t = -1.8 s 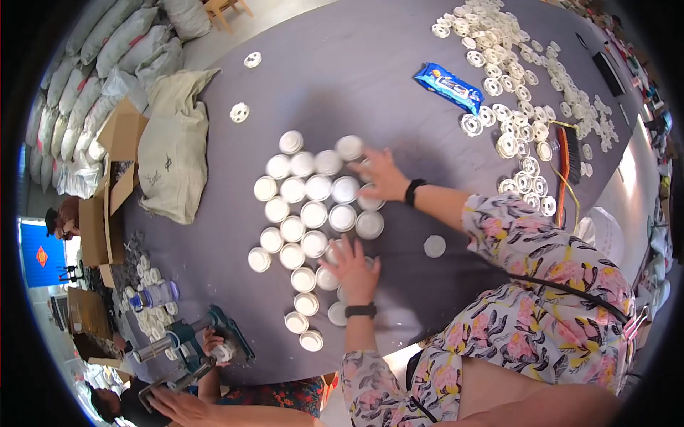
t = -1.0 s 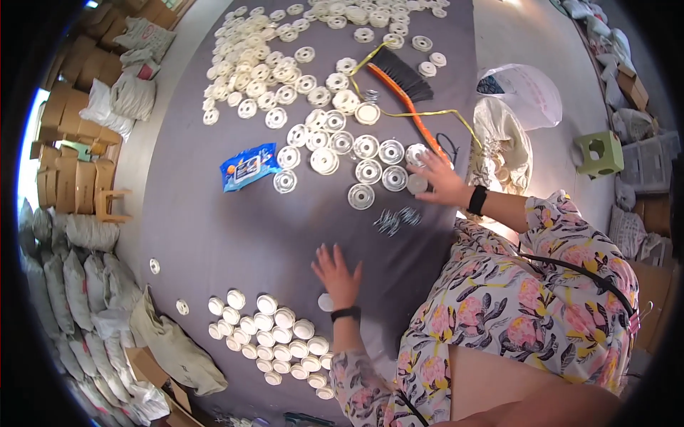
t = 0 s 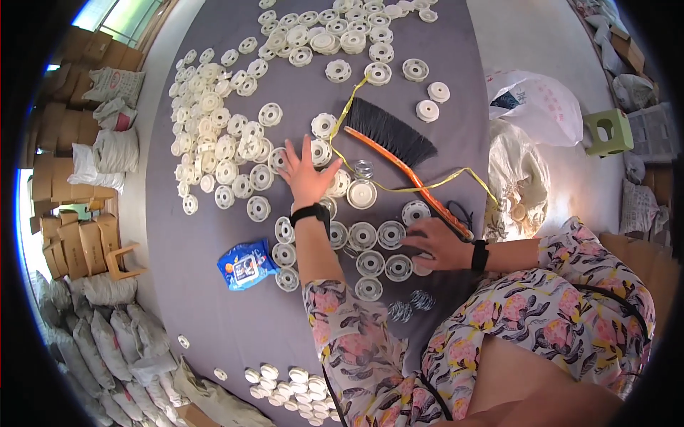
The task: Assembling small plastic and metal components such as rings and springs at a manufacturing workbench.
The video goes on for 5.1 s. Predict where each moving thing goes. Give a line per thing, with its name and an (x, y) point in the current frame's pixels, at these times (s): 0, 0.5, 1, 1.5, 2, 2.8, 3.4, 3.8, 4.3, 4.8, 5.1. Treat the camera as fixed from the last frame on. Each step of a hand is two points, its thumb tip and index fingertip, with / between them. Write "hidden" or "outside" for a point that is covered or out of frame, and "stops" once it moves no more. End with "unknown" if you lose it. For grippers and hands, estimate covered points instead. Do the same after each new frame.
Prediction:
small bunch of metal springs: (400, 311) (400, 311) (400, 311) (400, 311) (400, 311) (388, 324) (376, 321) (404, 336) (414, 344) (416, 326) (412, 315)
coiled metal spring: (362, 169) (354, 206) (349, 225) stops
yellow strap: (395, 190) (377, 206) (385, 234) (386, 242) stops
white plastic wheel housing: hidden hidden hidden (334, 305) (326, 306) (306, 319) (314, 333) stops
left hand: (340, 165)/(308, 138) (363, 236)/(341, 201) (385, 247)/(359, 230) (330, 300)/(329, 295) (335, 297)/(308, 300) (322, 312)/(296, 311) (388, 325)/(367, 315) (405, 330)/(391, 321) (410, 332)/(398, 330) (346, 327)/(335, 326) (314, 320)/(299, 327)
right hand: (417, 261)/(401, 240) (377, 242)/(362, 218) (406, 240)/(399, 230) (415, 274)/(408, 267) (412, 258)/(411, 250) (412, 321)/(393, 322) (385, 302)/(379, 306) (405, 317)/(408, 319) (408, 325)/(408, 317) (412, 318)/(407, 304) (402, 298)/(401, 290)

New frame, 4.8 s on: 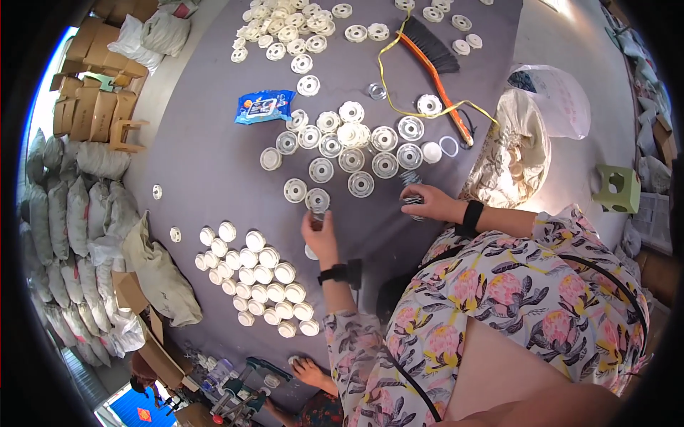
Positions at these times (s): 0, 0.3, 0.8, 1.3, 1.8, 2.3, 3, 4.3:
small bunch of metal springs: (411, 203) (411, 190) (385, 188) (407, 177) (408, 176) (384, 172) hidden hidden
left hand: (328, 211)/(317, 209) (299, 193)/(280, 196) (394, 201)/(371, 188) (388, 223)/(394, 220) (351, 196)/(331, 187) (394, 186)/(382, 183) (328, 184)/(311, 187) (306, 163)/(295, 162)
right hand: (405, 210)/(404, 198) (403, 181)/(402, 183) (380, 175)/(382, 179) (395, 142)/(391, 155) (403, 159)/(400, 172) (384, 160)/(384, 175) (385, 139)/(390, 142) (354, 122)/(366, 121)

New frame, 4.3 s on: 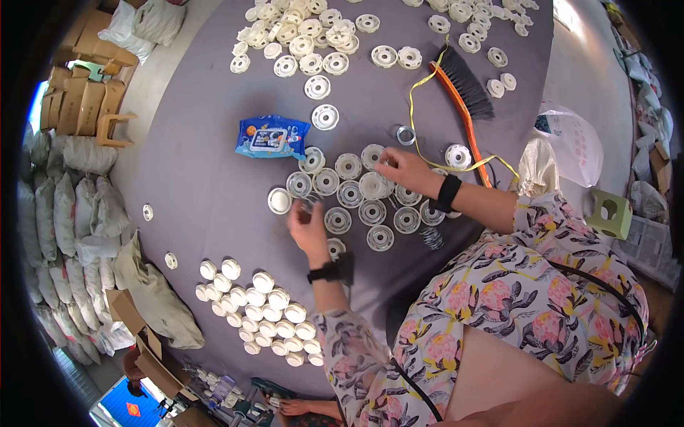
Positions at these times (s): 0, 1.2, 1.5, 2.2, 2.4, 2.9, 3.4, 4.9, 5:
coiled metal spring: (404, 136) (404, 136) (404, 136) (404, 136) (404, 136) (404, 136) (406, 131) (396, 350) (395, 348)
white plastic wheel housing: (326, 181) (326, 181) (325, 185) (376, 277) (375, 274) (382, 266) (378, 273) (377, 284) (377, 284)
left hand: (320, 203)/(306, 199) (330, 199)/(327, 193) (329, 197)/(328, 194) (383, 286)/(379, 280) (384, 291)/(378, 284) (391, 277)/(385, 265) (395, 277)/(391, 267) (405, 343)/(387, 344) (405, 342)/(388, 343)
right hand: (379, 168)/(388, 163) (378, 175)/(386, 170) (380, 193)/(387, 185) (387, 274)/(377, 260) (384, 274)/(371, 261) (446, 190)/(444, 176) (408, 144)/(398, 125) (378, 321)/(397, 329) (380, 321)/(399, 327)

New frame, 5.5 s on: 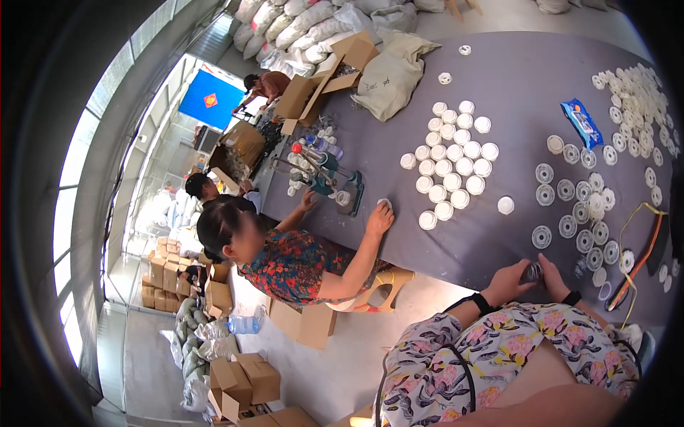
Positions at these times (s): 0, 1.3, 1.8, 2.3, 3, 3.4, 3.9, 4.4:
coiled metal spring: (532, 272) (556, 266) (573, 252) hidden hidden hidden hidden hidden
left hand: (532, 284)/(530, 264) (561, 273)/(547, 273) (567, 258)/(561, 242) (584, 200)/(579, 187) (591, 192)/(585, 181) (602, 196)/(597, 174) (600, 224)/(602, 201) (599, 212)/(599, 207)
right hand: (541, 253)/(536, 272) (563, 269)/(562, 269) (577, 244)/(571, 248) (611, 224)/(606, 226) (596, 195)/(590, 188) (610, 191)/(602, 195) (613, 196)/(613, 194) (610, 207)/(607, 203)

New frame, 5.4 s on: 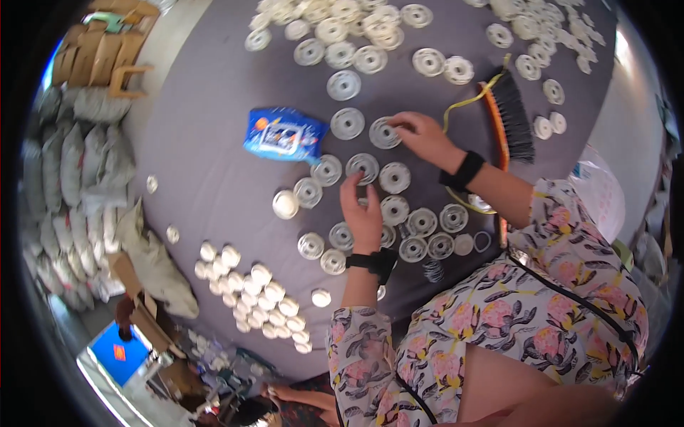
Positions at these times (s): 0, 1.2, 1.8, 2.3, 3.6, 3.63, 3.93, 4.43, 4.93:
white plastic sack with red print: (596, 192) (596, 192) (578, 157) (549, 149) hidden hidden hidden hidden hidden
left hand: (370, 188)/(360, 174) (412, 279)/(410, 275) (507, 219)/(509, 212) (501, 184)/(498, 149) (484, 201)/(475, 168) unknown
right hand: (399, 131)/(392, 123) (540, 192)/(538, 187) (538, 188)/(535, 188) (533, 146)/(535, 141) unknown

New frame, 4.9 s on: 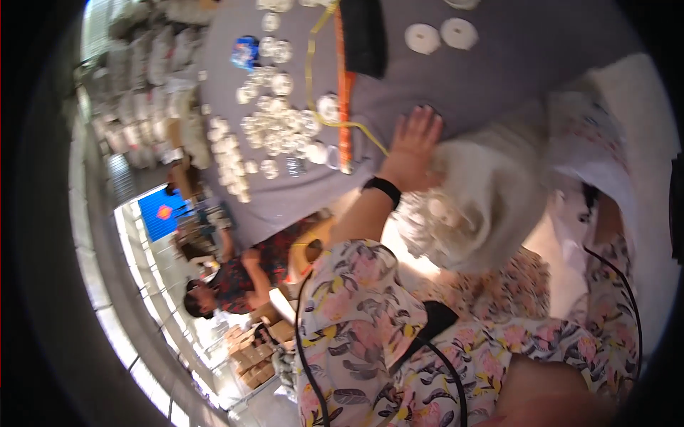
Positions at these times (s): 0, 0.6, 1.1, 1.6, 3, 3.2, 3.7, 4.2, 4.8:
large tangle of metal springs: hidden (564, 291) (309, 338) (278, 297) (229, 211) (222, 204) (221, 191) (236, 197) (248, 221)
left hand: (442, 176)/(438, 118) (478, 308)/(483, 249) (297, 318)/(309, 309) (271, 302)/(276, 284) (222, 209)/(222, 189) (217, 202)/(219, 187) (210, 201)/(214, 188) (229, 209)/(233, 200) (239, 234)/(243, 223)

